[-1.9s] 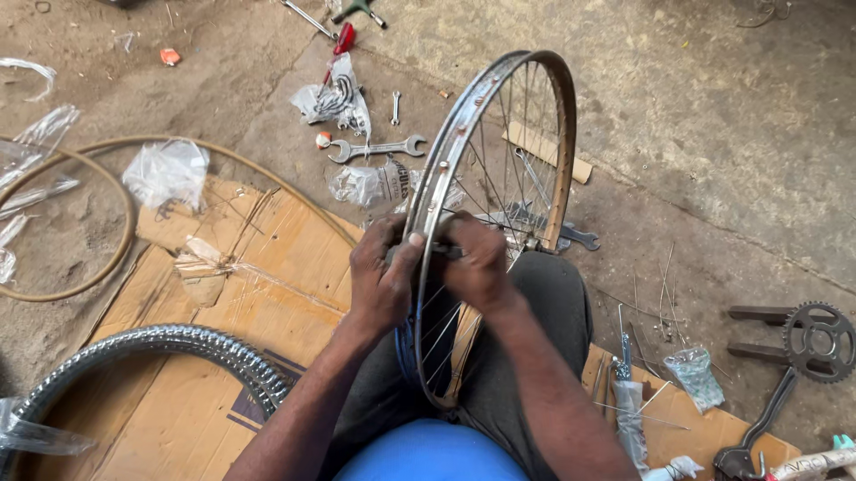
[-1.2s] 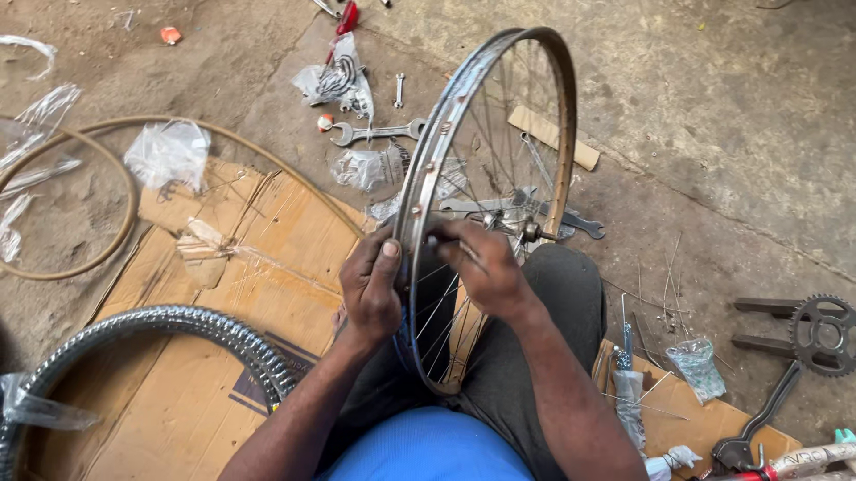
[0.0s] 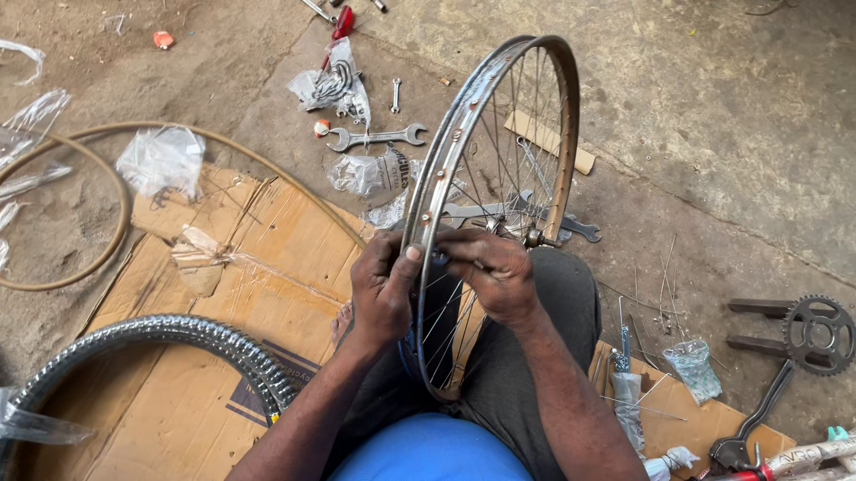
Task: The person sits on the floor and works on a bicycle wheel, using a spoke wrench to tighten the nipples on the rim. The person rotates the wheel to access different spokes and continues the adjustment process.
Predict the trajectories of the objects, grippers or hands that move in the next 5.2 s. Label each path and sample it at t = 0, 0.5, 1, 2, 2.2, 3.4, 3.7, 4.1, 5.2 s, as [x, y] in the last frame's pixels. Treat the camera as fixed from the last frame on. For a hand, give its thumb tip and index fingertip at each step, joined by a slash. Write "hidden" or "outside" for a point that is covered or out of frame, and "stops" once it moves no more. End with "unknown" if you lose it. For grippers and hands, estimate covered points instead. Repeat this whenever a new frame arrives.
small metal spoke wrench: [441, 257] [456, 261] [444, 246] hidden hidden hidden [452, 261] [455, 227] [449, 234]
left hand: [415, 249]/[420, 237] [412, 250]/[409, 229] [406, 247]/[406, 232] [417, 248]/[420, 254] [417, 245]/[402, 264] [413, 238]/[410, 225] [422, 208]/[423, 206] [424, 227]/[421, 208] [440, 239]/[428, 222]
right hand: [447, 266]/[442, 253] [439, 269]/[431, 245] [439, 249]/[430, 247] [442, 257]/[440, 245] [449, 254]/[455, 264] [432, 234]/[427, 228] [438, 260]/[441, 234] [441, 228]/[435, 213] [428, 234]/[436, 212]

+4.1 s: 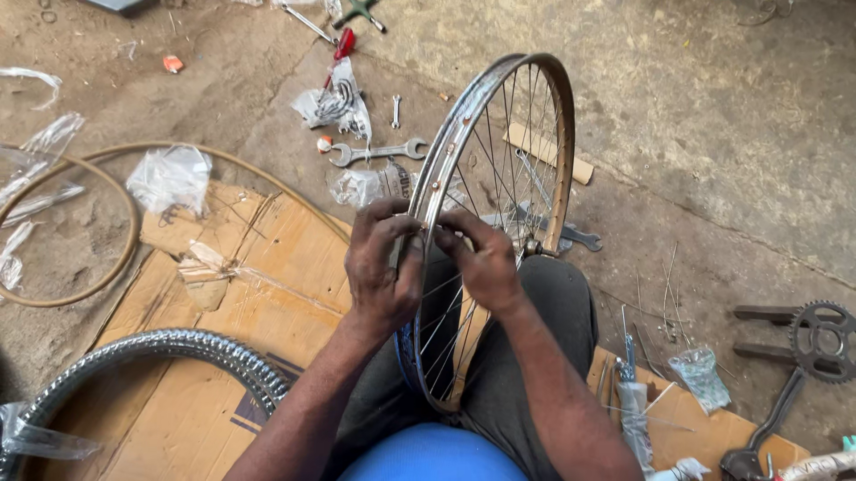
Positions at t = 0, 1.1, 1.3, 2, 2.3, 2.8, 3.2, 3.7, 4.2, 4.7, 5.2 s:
left hand: [417, 235]/[414, 217] [434, 246]/[421, 230] stops
right hand: [436, 235]/[429, 221] [424, 242]/[431, 220] [422, 246]/[416, 227] [433, 250]/[434, 234] [424, 238]/[421, 221] [432, 246]/[430, 228] [438, 249]/[441, 231] [442, 252]/[445, 232] [433, 250]/[432, 229] [427, 250]/[424, 226] [423, 241]/[415, 224]

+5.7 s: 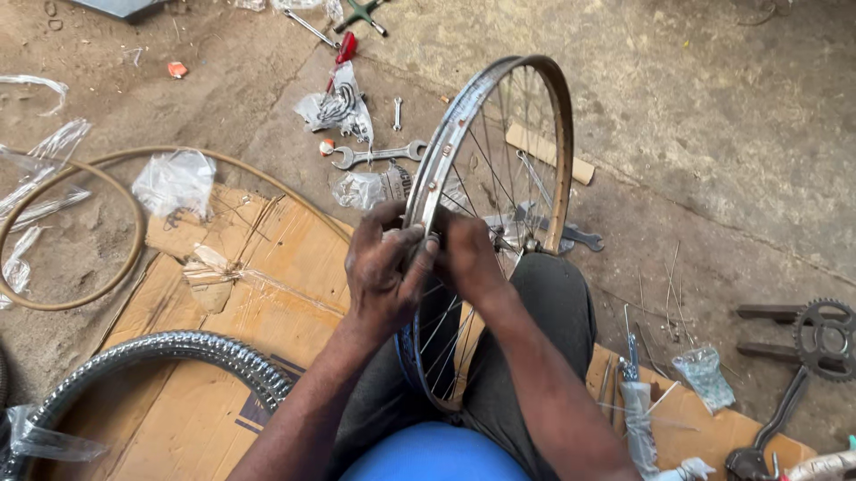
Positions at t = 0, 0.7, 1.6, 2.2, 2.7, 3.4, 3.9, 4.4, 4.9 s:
small metal spoke wrench: hidden hidden hidden [448, 225] [435, 248] [435, 250] [439, 241] [443, 232] [436, 238]
left hand: [432, 242]/[421, 228] [436, 245]/[425, 228] [433, 242]/[420, 226] [398, 221]/[403, 203] [414, 228]/[413, 201] [410, 231]/[420, 206] [411, 227]/[417, 196] [416, 229]/[421, 202] [413, 227]/[424, 205]
right hand: [424, 238]/[426, 223] [426, 241]/[425, 225] [423, 236]/[427, 221] [430, 233]/[437, 217] [427, 245]/[429, 227] [422, 256]/[431, 246] [427, 223]/[414, 222] [430, 242]/[431, 225] [442, 249]/[435, 235]

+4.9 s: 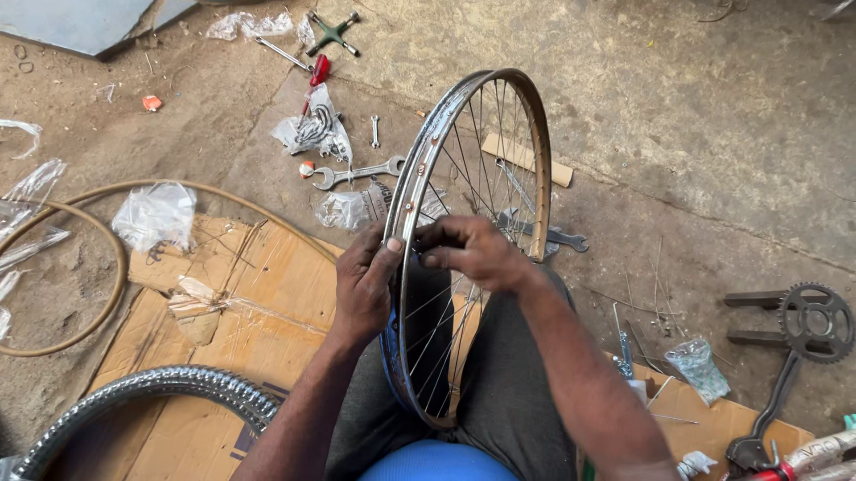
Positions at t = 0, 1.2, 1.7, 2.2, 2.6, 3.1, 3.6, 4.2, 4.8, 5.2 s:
small metal spoke wrench: [419, 251] [431, 249] [443, 247] [447, 252] [445, 232] [439, 269] [428, 272] stops
left hand: [395, 242]/[405, 219] [398, 240]/[400, 217] [387, 244]/[394, 223] [379, 235]/[389, 222] [410, 194]/[416, 194] [385, 276]/[385, 258] [407, 286]/[395, 272] [415, 280]/[399, 264] stops
right hand: [425, 261]/[418, 248] [405, 246]/[419, 239] [428, 251]/[424, 231] [430, 237]/[437, 238] [441, 247]/[443, 235] [431, 278]/[437, 259] [427, 279]/[421, 256] [409, 269]/[411, 253] [412, 270]/[409, 258] [413, 282]/[421, 262]

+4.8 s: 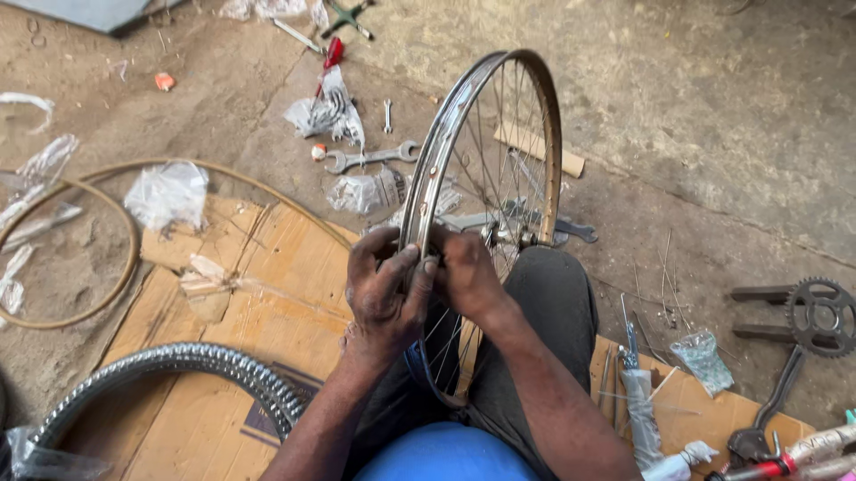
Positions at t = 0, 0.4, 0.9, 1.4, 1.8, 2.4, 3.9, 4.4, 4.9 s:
left hand: [428, 263]/[416, 248] [426, 264]/[418, 251] [425, 269]/[420, 262] [429, 268]/[421, 262] [432, 268]/[425, 265] [427, 271]/[418, 262] [423, 268]/[414, 260] [420, 266]/[413, 259] [401, 251]/[391, 225]
right hand: [423, 258]/[420, 246] [426, 268]/[434, 249] [426, 278]/[435, 259] [426, 279]/[436, 258] [431, 284]/[442, 268] [429, 277]/[434, 258] [425, 278]/[432, 262] [415, 278]/[415, 255] [424, 257]/[427, 241]

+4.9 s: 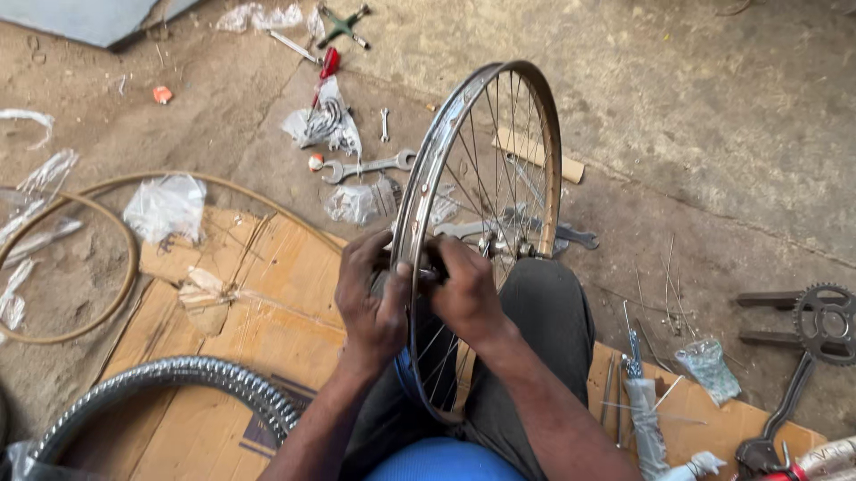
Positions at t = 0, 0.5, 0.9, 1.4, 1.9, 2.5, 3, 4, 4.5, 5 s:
small metal spoke wrench: [428, 273] [436, 267] [436, 281] [421, 276] [425, 273] [431, 270] [432, 269] [418, 295] [428, 295] [430, 309]
left hand: [397, 263]/[387, 236] [375, 255]/[389, 243] [400, 262]/[398, 241] [398, 264]/[402, 238] [379, 258]/[397, 241] [376, 258]/[390, 244] [408, 225]/[408, 230] [397, 259]/[409, 259] [403, 263]/[413, 267] [406, 267]/[414, 261]
right hand: [422, 268]/[425, 251] [438, 276]/[435, 261] [419, 290]/[428, 279] [414, 273]/[405, 259] [410, 267]/[429, 272] [427, 287]/[428, 268] [428, 273]/[418, 273] [416, 297]/[400, 289] [425, 307]/[415, 289] [429, 306]/[424, 294]

